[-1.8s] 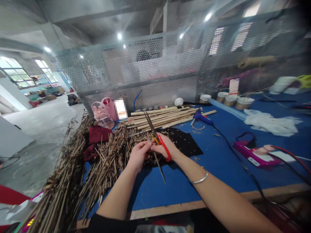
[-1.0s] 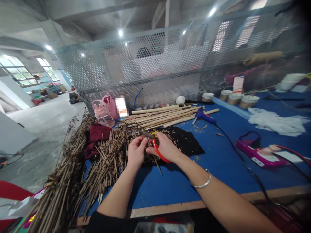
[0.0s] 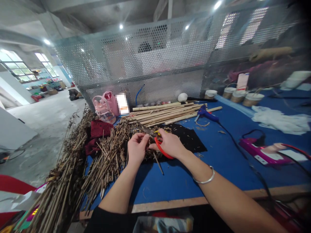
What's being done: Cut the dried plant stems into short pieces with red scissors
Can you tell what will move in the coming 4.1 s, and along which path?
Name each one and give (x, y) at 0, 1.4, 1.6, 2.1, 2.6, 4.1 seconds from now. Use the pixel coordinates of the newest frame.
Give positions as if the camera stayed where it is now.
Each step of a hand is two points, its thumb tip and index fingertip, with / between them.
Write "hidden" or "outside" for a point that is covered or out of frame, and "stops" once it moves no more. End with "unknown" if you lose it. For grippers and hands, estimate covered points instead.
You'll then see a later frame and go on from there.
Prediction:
dried plant stem: (155, 156) (154, 153) (154, 151) stops
left hand: (149, 135)/(147, 137) (153, 138)/(154, 137) (152, 137)/(153, 136) (152, 137)/(154, 137) (151, 137)/(149, 139) (153, 138)/(156, 138)

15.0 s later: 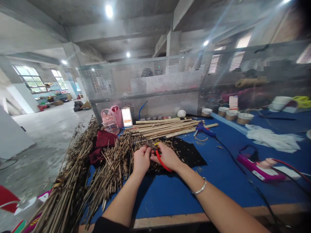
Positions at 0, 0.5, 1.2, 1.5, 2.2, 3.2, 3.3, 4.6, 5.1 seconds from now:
red and yellow handled scissors: (155, 148) (156, 148) (156, 147) (156, 147) (156, 148) (156, 148) (156, 148) (161, 143) (156, 141)
dried plant stem: (150, 150) (150, 150) (151, 149) (150, 150) (150, 150) (150, 149) (150, 149) (149, 147) (143, 142)
left hand: (150, 148)/(154, 150) (152, 148)/(155, 151) (151, 147)/(154, 147) (152, 148)/(155, 152) (150, 147)/(154, 154) (153, 148)/(153, 148) (152, 148)/(153, 147) (154, 147)/(149, 152) (149, 143)/(143, 149)
right hand: (152, 157)/(157, 150) (152, 155)/(158, 151) (153, 154)/(158, 152) (152, 157)/(157, 149) (152, 156)/(158, 154) (152, 158)/(158, 151) (152, 157)/(158, 151) (160, 146)/(154, 152) (158, 162)/(155, 161)

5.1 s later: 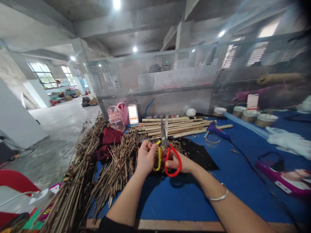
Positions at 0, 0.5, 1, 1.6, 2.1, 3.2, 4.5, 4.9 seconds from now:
red and yellow handled scissors: (164, 142) (163, 141) (171, 137) (165, 140) (168, 142) (163, 150) stops
dried plant stem: (151, 142) (151, 142) (154, 140) (151, 139) (153, 141) (155, 148) stops
left hand: (156, 144)/(150, 149) (157, 144)/(150, 150) (160, 144)/(154, 149) (151, 141)/(145, 147) (154, 143)/(153, 150) (158, 147)/(158, 146) (159, 148)/(158, 144) (157, 146)/(156, 142)
right hand: (167, 165)/(163, 162) (165, 143)/(165, 151) (174, 138)/(174, 145) (176, 143)/(173, 144) (160, 152)/(158, 145) (159, 157)/(165, 155) (161, 156)/(168, 153) (161, 154)/(168, 154)

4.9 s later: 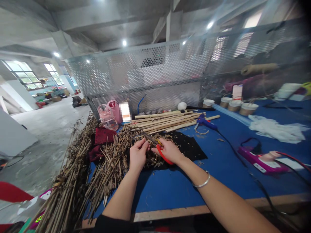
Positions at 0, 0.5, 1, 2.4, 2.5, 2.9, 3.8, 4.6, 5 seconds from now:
left hand: (148, 142)/(148, 138) (150, 144)/(153, 144) (148, 142)/(148, 139) (147, 141)/(146, 140) (149, 142)/(147, 142) (150, 142)/(148, 141) (148, 141)/(147, 138) (148, 141)/(147, 141) (147, 141)/(147, 142)

